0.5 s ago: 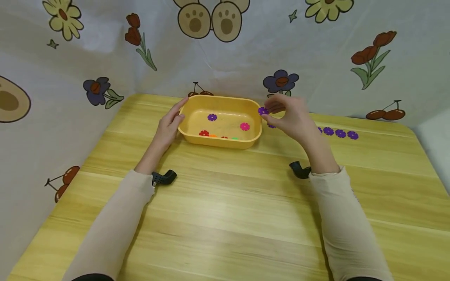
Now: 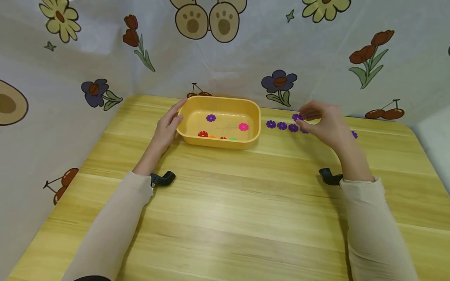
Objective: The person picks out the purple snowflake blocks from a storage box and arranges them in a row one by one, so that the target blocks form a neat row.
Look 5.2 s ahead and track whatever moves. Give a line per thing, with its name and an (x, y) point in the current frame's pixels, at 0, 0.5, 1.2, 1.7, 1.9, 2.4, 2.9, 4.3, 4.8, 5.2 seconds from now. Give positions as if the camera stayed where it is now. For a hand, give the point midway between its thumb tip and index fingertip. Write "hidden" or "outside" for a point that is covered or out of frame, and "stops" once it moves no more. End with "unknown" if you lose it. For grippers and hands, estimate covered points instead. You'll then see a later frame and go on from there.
purple snowflake block: (297, 117) (323, 121) (363, 131) (365, 135) (364, 135) hidden hidden (362, 137) stops
right hand: (302, 117) (328, 122) (369, 130) (372, 133) (371, 132) (358, 125) (338, 113) (249, 106) (219, 112) (213, 119)

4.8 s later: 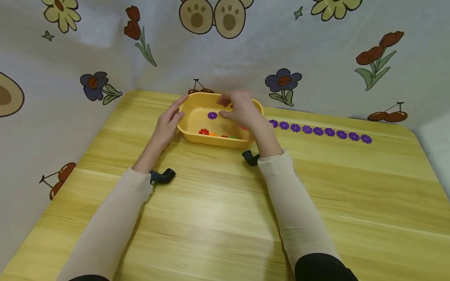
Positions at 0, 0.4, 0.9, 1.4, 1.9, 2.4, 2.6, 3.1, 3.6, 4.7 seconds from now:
purple snowflake block: (212, 116) (212, 116) (214, 120) (215, 122) (218, 118) (231, 113) (240, 113) (258, 112) (277, 115) (326, 120)
right hand: (222, 110) (215, 117) (214, 122) (214, 123) (217, 119) (231, 114) (240, 114) (259, 112) (279, 115) (331, 120)

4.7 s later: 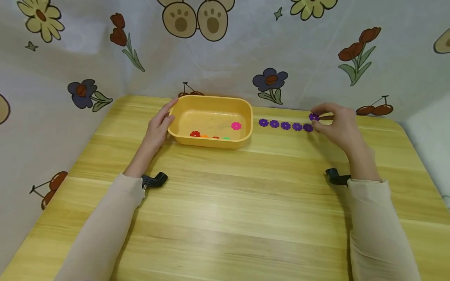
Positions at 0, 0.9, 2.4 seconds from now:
purple snowflake block: (314, 117) (365, 125) (367, 133)
right hand: (318, 117) (368, 124) (370, 132)

